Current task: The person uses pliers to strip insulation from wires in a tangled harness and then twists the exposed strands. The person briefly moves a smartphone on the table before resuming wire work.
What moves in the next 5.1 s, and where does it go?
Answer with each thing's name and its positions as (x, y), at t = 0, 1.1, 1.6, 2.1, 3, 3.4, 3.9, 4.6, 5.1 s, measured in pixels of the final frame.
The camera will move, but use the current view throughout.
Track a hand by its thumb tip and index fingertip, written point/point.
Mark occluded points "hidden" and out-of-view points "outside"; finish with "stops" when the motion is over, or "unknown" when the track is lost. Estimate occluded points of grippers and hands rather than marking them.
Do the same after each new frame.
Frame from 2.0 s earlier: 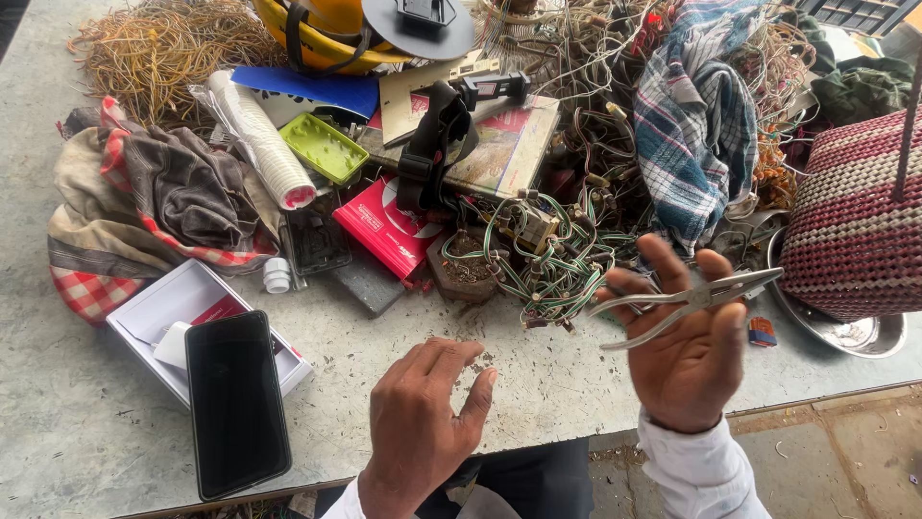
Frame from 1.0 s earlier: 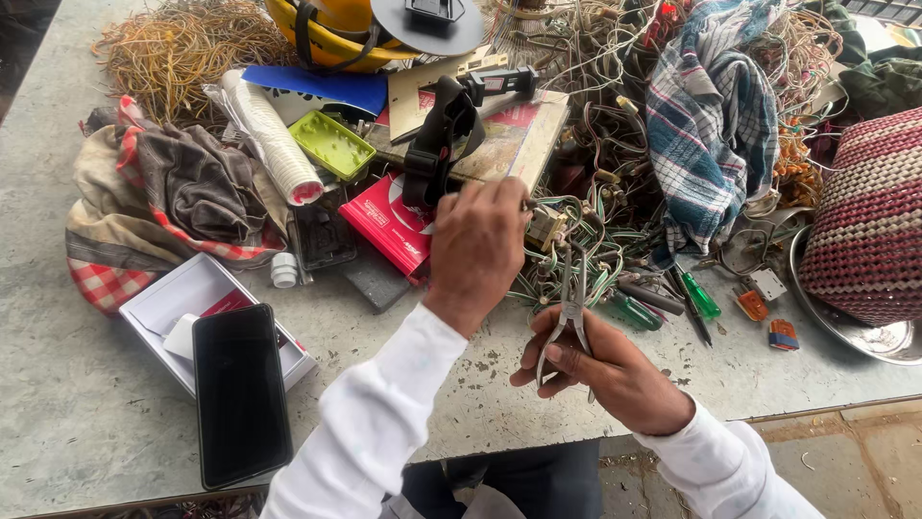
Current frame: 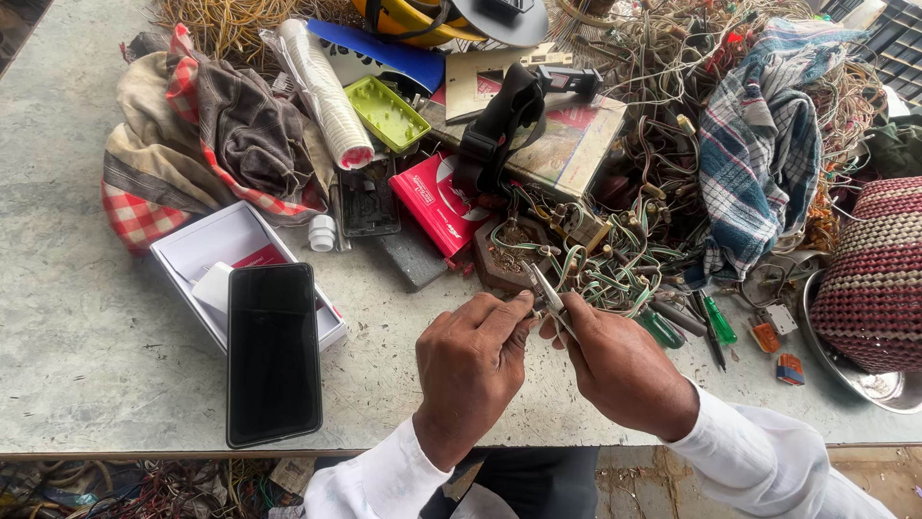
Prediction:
metal needle-nose pliers: (553, 301) (550, 256) (554, 240) (569, 259) (570, 242) stops
tangled green-and-white wire harness: (612, 271) (601, 254) (624, 244) (619, 243) (574, 270) (572, 273) (572, 272) (568, 272) (575, 268)
left hand: (534, 320)/(529, 295) (536, 270)/(533, 253) (516, 242)/(509, 222) (513, 245)/(508, 218) (523, 257)/(523, 233) (536, 269)/(534, 241) (528, 261)/(533, 248) (516, 258)/(522, 238) (513, 253)/(518, 233)
right hand: (560, 332)/(557, 322) (518, 302)/(516, 287) (540, 280)/(524, 283) (557, 285)/(523, 270) (603, 240)/(602, 195) (592, 241)/(602, 200) (582, 238)/(598, 201) (590, 235)/(604, 194) (605, 232)/(609, 189)

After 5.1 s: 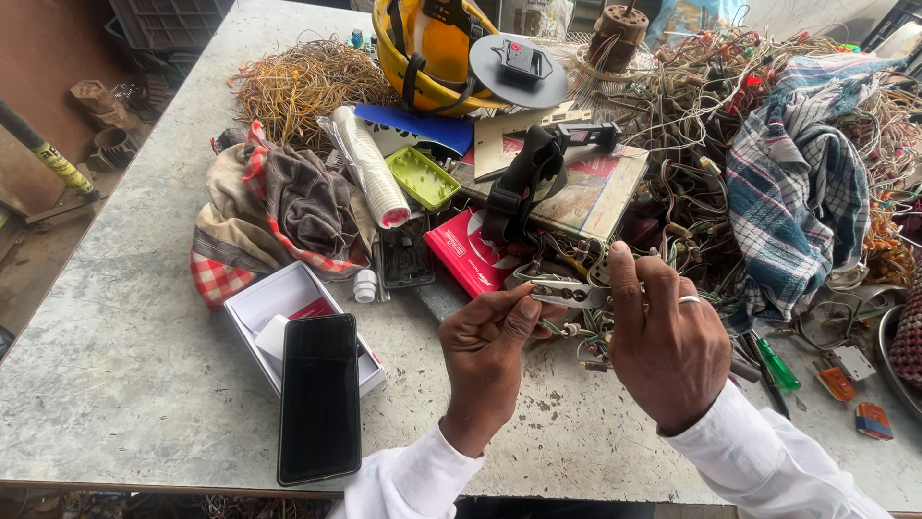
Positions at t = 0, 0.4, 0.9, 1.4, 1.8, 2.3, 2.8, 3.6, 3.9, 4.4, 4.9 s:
metal needle-nose pliers: (585, 296) (579, 295) (580, 296) (581, 308) (580, 319) (574, 336) (623, 324) (562, 417) (503, 453) (513, 433) (566, 414)
tangled green-and-white wire harness: (591, 320) (587, 323) (586, 325) (633, 281) (635, 298) (626, 307) (647, 301) (625, 325) stops
small dark wire connector: hidden hidden hidden hidden hidden hidden hidden (451, 377) (449, 391) (474, 398) (504, 383)
left hand: (531, 306)/(535, 286) (527, 303)/(532, 284) (528, 305)/(531, 287) (533, 314)/(533, 294) (542, 314)/(538, 295) (541, 308)/(540, 286) (530, 313)/(530, 297) (458, 383)/(457, 363) (454, 401)/(459, 377) (473, 405)/(480, 390) (505, 392)/(501, 382)
right hand: (624, 283)/(621, 242) (619, 287)/(612, 244) (631, 292)/(607, 243) (603, 305)/(606, 297) (573, 343)/(590, 329) (564, 375)/(565, 388) (619, 354)/(628, 359) (562, 452)/(533, 431) (508, 482)/(477, 467) (513, 461)/(486, 456) (562, 434)/(552, 452)

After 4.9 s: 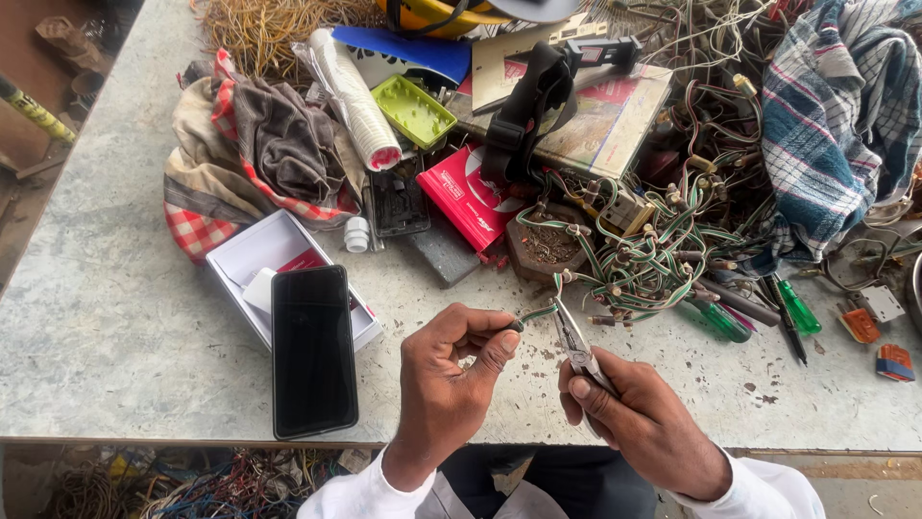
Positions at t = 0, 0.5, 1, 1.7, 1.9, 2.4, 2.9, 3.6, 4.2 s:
metal needle-nose pliers: (579, 356) (550, 351) (538, 341) (535, 337) (536, 338) (540, 283) (547, 292) (566, 453) (636, 361)
small dark wire connector: (513, 326) (511, 324) (518, 338) (522, 342) (523, 341) (516, 281) (506, 293) (488, 291) (477, 289)
left hand: (514, 336)/(510, 325) (507, 339)/(507, 320) (511, 351)/(513, 339) (516, 353)/(515, 340) (515, 353)/(515, 342) (516, 291)/(504, 277) (506, 302)/(494, 287) (552, 313)/(521, 275) (565, 331)/(565, 329)
right hand: (575, 377)/(564, 393) (555, 380)/(544, 372) (546, 369)/(530, 357) (544, 373)/(531, 333) (541, 370)/(533, 340) (507, 323)/(531, 314) (509, 348)/(560, 344) (581, 492)/(606, 460) (638, 389)/(621, 378)

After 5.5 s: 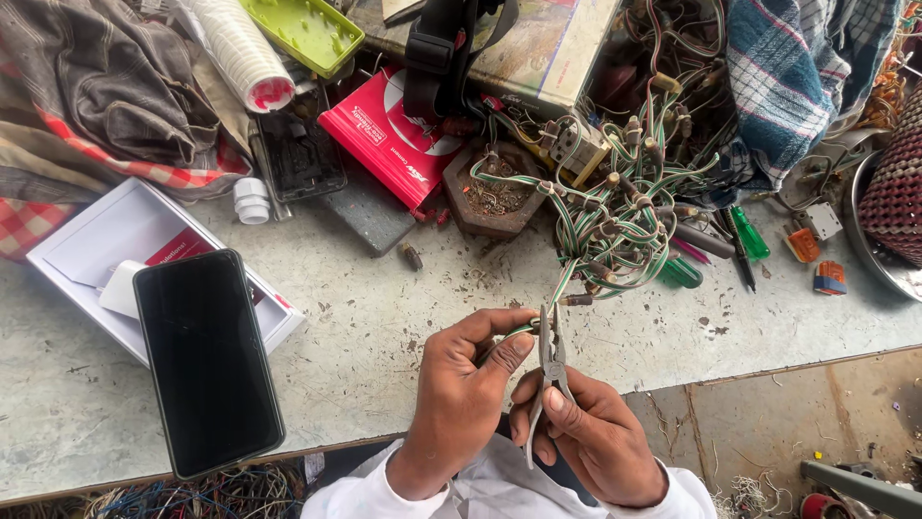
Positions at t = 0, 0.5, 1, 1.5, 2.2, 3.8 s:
metal needle-nose pliers: (553, 369) (548, 372) (556, 382) (574, 380) (597, 378) outside
tangled green-and-white wire harness: (617, 223) (619, 227) (621, 227) (633, 224) (632, 224) (663, 171)
left hand: (530, 339)/(538, 323) (526, 334)/(534, 317) (533, 337)/(538, 317) (564, 338)/(570, 315) (543, 333)/(533, 298) (660, 117)/(655, 117)
right hand: (558, 389)/(519, 396) (552, 395)/(513, 400) (559, 404)/(533, 426) (579, 399)/(561, 437) (598, 401)/(580, 415) (703, 76)/(688, 71)

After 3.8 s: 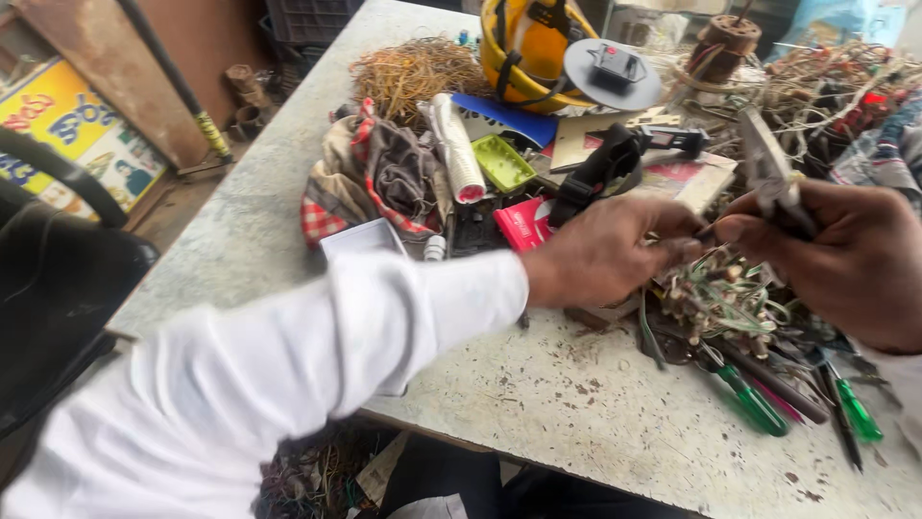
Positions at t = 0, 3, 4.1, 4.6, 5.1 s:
black smartphone: hidden (363, 287) (365, 231) (366, 230) (364, 272)
open white phone box: (363, 245) (358, 260) (369, 218) (367, 214) (368, 251)
tangled green-and-white wire harness: (716, 296) (698, 322) hidden (688, 310) hidden
small white plastic fitting: (434, 249) (434, 249) (434, 249) (434, 249) (438, 281)
left hand: (698, 247)/(701, 251) (348, 353)/(376, 340) (343, 280)/(331, 185) (374, 283)/(328, 184) (357, 330)/(325, 210)
right hand: (738, 233)/(734, 231) (715, 383)/(723, 392) unknown

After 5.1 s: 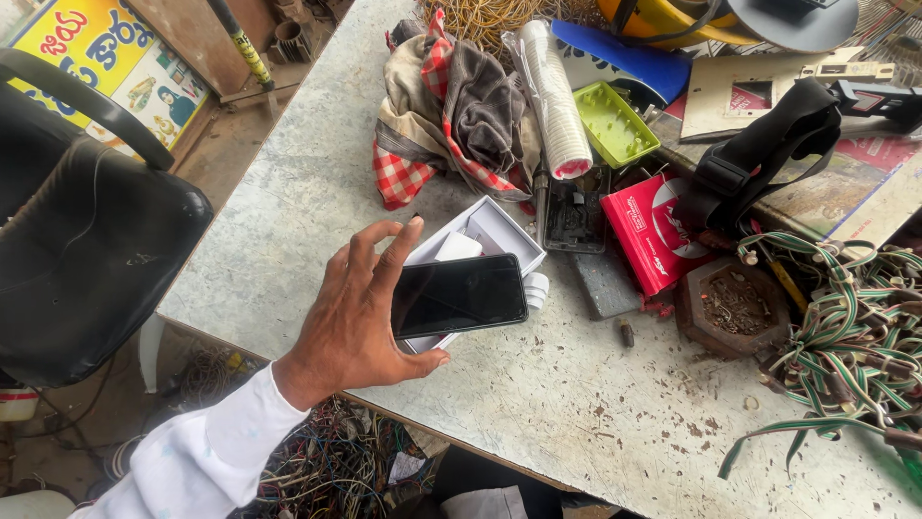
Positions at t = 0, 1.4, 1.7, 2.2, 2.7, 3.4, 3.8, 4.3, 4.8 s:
metal needle-nose pliers: hidden outside (829, 489) outside outside (717, 511) (713, 477) (707, 463) (696, 450)
open white phone box: (461, 270) (475, 284) stops
tangled green-and-white wire harness: hidden (886, 377) (892, 354) (875, 361) (878, 362) (871, 371) (869, 359) (871, 361) (875, 355)
short green-and-white wire piece: hidden hidden hidden (671, 414) (679, 399) (715, 377) stops
left hand: (442, 360)/(409, 219) (771, 518)/(789, 472) (703, 463)/(702, 446) (695, 473)/(675, 453) outside/(697, 463) (665, 443)/(662, 430) (669, 450)/(670, 443) (686, 463)/(682, 452) (688, 461)/(680, 448)

